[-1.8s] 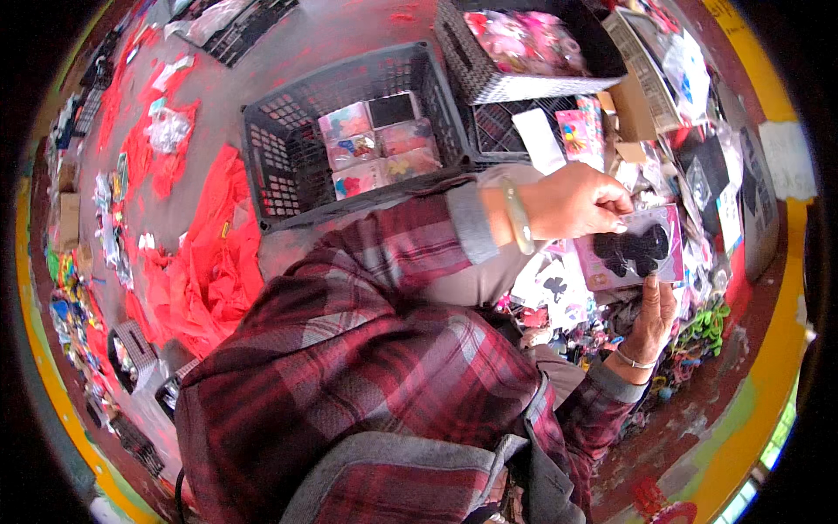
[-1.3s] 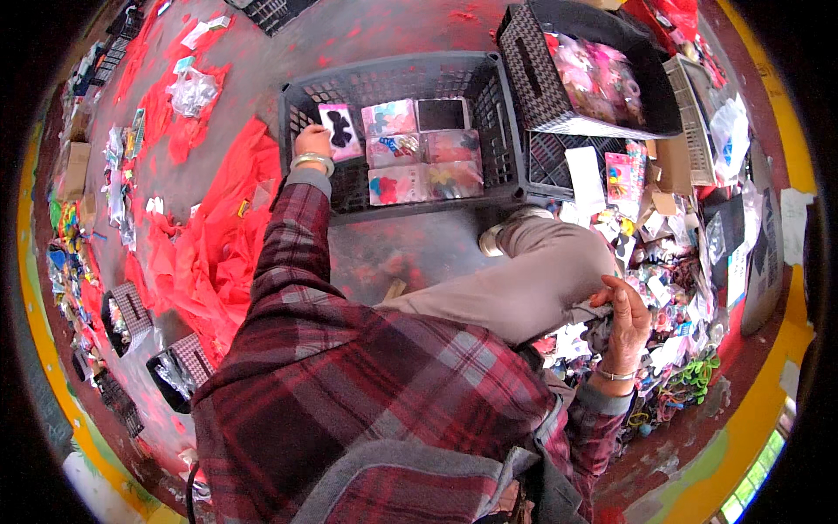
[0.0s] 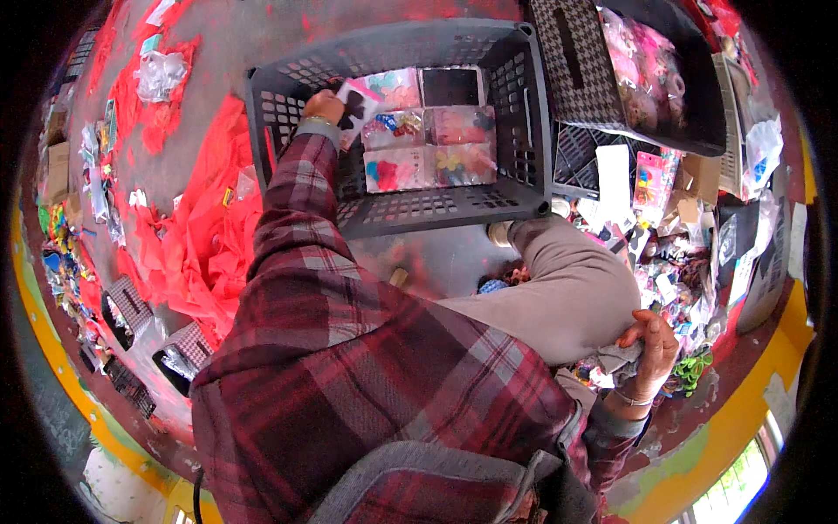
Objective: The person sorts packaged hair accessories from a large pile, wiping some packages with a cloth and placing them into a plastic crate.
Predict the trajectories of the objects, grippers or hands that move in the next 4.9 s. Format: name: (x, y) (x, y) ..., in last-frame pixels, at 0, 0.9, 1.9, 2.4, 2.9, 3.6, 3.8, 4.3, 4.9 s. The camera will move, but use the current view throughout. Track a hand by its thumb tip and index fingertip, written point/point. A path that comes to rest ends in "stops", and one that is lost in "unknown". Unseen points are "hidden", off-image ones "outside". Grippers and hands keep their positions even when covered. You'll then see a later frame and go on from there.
pink-edged black bow package: (354, 110) (346, 175) (346, 181) hidden hidden hidden hidden hidden hidden
pink-edged black bow package: (574, 312) (574, 312) (574, 312) (574, 312) (574, 312) (592, 311) (622, 361) (686, 392) (686, 393)
gray wiping cloth: (615, 356) (617, 362) (635, 400) (632, 396) (632, 434) (632, 419) (641, 414) (672, 399) (679, 397)
left hand: (334, 97)/(333, 98) (333, 158)/(329, 152) (321, 95)/(319, 95) (683, 292)/(684, 282) (560, 315)/(581, 295) (574, 319)/(597, 294) (627, 357)/(627, 345) (690, 370)/(683, 388) (686, 387)/(679, 385)
right hand: (656, 319)/(637, 312) (655, 327)/(637, 317) (666, 395)/(667, 376) (649, 403)/(649, 391) (644, 446)/(651, 435) (643, 428)/(650, 422) (646, 430)/(655, 418) (646, 403)/(667, 404) (660, 399)/(678, 402)

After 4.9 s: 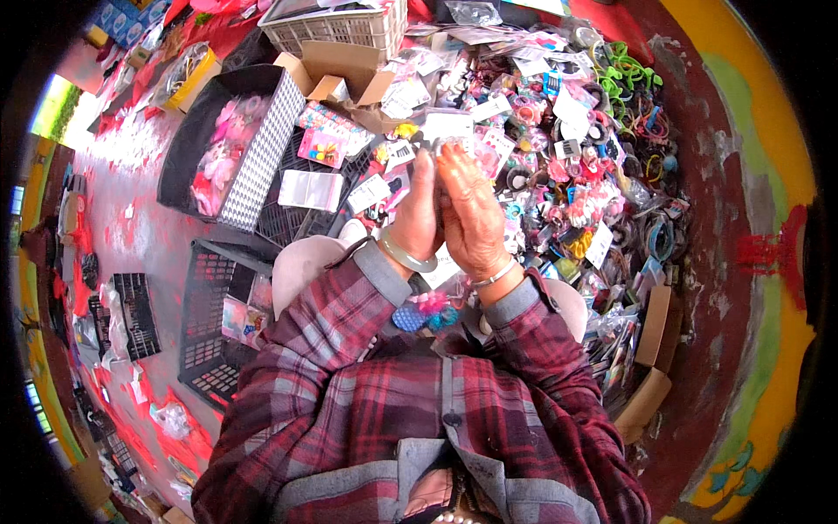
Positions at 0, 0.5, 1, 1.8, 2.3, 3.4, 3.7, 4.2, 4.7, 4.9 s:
pink-edged black bow package: (446, 141) (481, 175) (445, 195) (441, 161) (438, 173) (452, 209) (440, 185) (409, 157) (198, 220) (183, 322)
gray wiping cloth: (446, 157) (507, 176) (457, 180) (454, 226) (524, 186) (468, 177) (492, 181) (424, 231) (475, 227) (470, 238)
left hand: (415, 154)/(464, 146) (475, 205)/(489, 181) (427, 172)/(460, 159) (411, 158)/(449, 157) (419, 165)/(422, 157) (431, 170)/(465, 164) (424, 166)/(447, 151) (391, 151)/(404, 141) (177, 232)/(180, 213) (175, 327)/(176, 318)
right hand: (449, 194)/(441, 165) (515, 167)/(515, 140) (468, 178)/(465, 149) (466, 201)/(447, 184) (544, 166)/(533, 150) (481, 183)/(474, 153) (506, 173)/(506, 146) (440, 224)/(421, 211) (473, 206)/(460, 196) (469, 216)/(460, 209)

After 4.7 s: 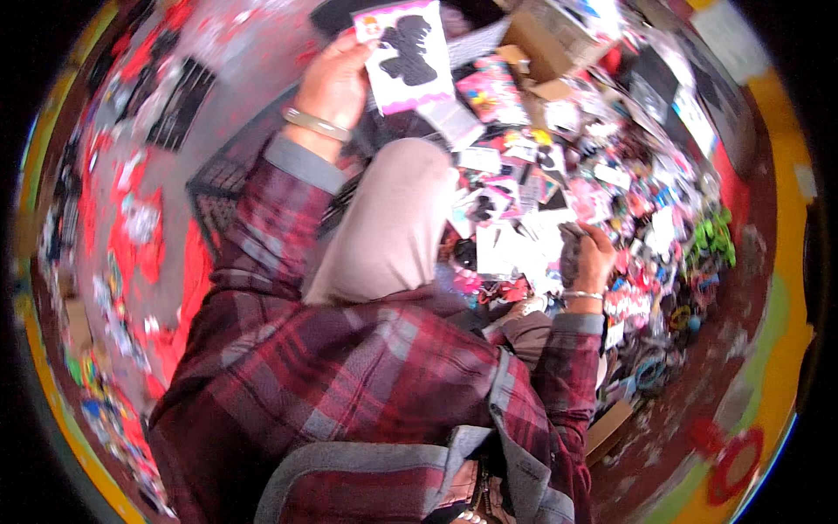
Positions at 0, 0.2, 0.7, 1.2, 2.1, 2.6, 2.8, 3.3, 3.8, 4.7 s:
pink-edged black bow package: (405, 55) (253, 131) (282, 243) (292, 245) (299, 241) (300, 246) (299, 249) (296, 246) (298, 247) hidden
gray wiping cloth: (571, 254) (556, 259) hidden hidden hidden hidden hidden hidden hidden (549, 289)
left hand: (369, 45)/(386, 35) (239, 131)/(245, 124) (272, 232)/(274, 227) (286, 241)/(284, 230) (290, 245)/(288, 234) (291, 244)/(287, 233) (291, 256)/(284, 237) (292, 261)/(281, 239) (288, 246)/(285, 241) (386, 48)/(397, 73)
right hand: (582, 238)/(578, 224) (569, 243)/(565, 232) (554, 251)/(549, 244) (545, 241)/(542, 234) (542, 248)/(543, 243) (538, 245)/(540, 242) (538, 248)/(540, 244) (539, 245)/(542, 242) (544, 249)/(548, 247) (554, 274)/(554, 273)

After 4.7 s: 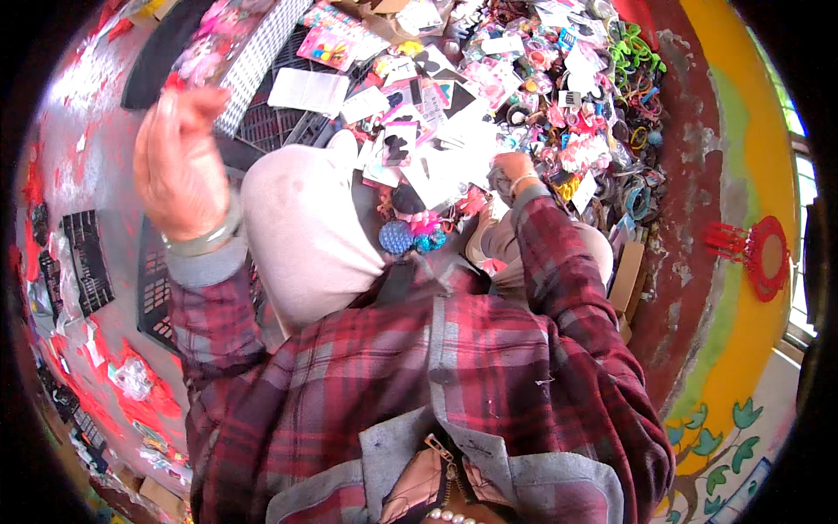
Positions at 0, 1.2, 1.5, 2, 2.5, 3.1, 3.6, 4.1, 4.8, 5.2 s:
pink-edged black bow package: hidden (420, 79) (467, 56) (467, 50) (485, 88) (487, 63) (472, 42) (454, 32) (468, 36) (479, 67)
gray wiping cloth: (500, 181) (463, 121) (507, 129) (511, 58) (493, 45) (511, 64) (512, 90) (455, 65) (461, 39) (514, 74)
left hand: (172, 109)/(201, 120) (362, 32)/(376, 39) (431, 13)/(468, 23) (434, 17)/(473, 24) (455, 30)/(502, 41) (474, 52)/(481, 38) (464, 35)/(457, 17) (419, 10)/(467, 22) (423, 10)/(471, 25) (469, 39)/(492, 47)
right hand: (496, 165)/(495, 163) (449, 91)/(445, 98) (498, 84)/(492, 89) (539, 57)/(528, 30) (510, 44)/(511, 17) (525, 49)/(521, 36) (518, 46)/(503, 32) (457, 78)/(459, 42) (463, 73)/(459, 39) (523, 54)/(518, 38)

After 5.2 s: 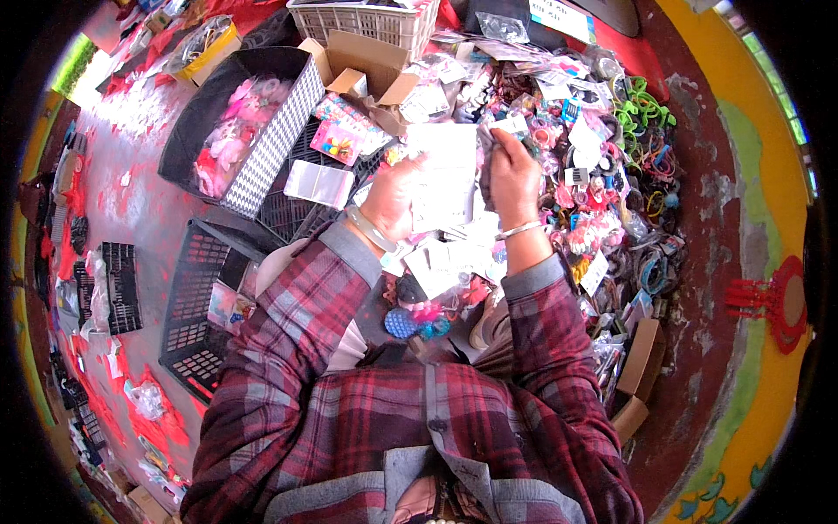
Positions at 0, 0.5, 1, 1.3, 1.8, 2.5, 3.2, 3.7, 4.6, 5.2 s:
pink-edged black bow package: (441, 176) (406, 146) (418, 158) (304, 231) (200, 285) (263, 352) (273, 352) (275, 354) hidden hidden
gray wiping cloth: (488, 173) (458, 224) (501, 178) hidden hidden hidden hidden hidden (525, 220) (557, 260)
left hand: (427, 150)/(457, 150) (371, 123)/(406, 114) (295, 159)/(338, 164) (250, 264)/(234, 216) (223, 315)/(177, 255) (266, 367)/(244, 339) (270, 363)/(265, 337) (275, 359)/(267, 340) (397, 151)/(396, 157) (425, 221)/(393, 223)
right hand: (497, 150)/(493, 133) (450, 181)/(438, 186) (475, 200)/(469, 165) (393, 238)/(354, 211) (248, 292)/(199, 287) (387, 237)/(366, 206) (377, 239)/(355, 212) (408, 243)/(396, 213) (540, 196)/(524, 188) (579, 223)/(563, 211)

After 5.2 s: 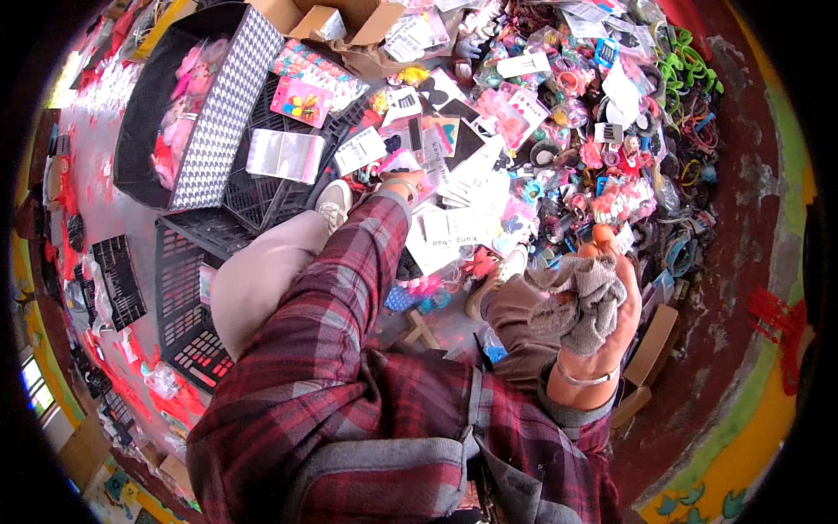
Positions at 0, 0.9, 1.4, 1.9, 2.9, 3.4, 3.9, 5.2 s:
pink-edged black bow package: (405, 177) (397, 165) (481, 171) (452, 231) (415, 171) (425, 182) (418, 167) (428, 198)
gray wiping cloth: (579, 300) (542, 228) (491, 278) (474, 212) (462, 193) (541, 180) (522, 197) (500, 253)
left hand: (419, 177)/(382, 179) (393, 168)/(399, 164) (412, 176)/(508, 188) (417, 187)/(486, 176) (364, 148)/(425, 135) (408, 207)/(441, 152) (414, 203)/(435, 138) (371, 148)/(451, 157)
right hand: (619, 249)/(598, 225) (590, 209)/(563, 187) (468, 301)/(500, 254) (476, 198)/(505, 143) (467, 234)/(487, 187) (548, 161)/(561, 135) (531, 170)/(524, 150) (508, 255)/(525, 193)

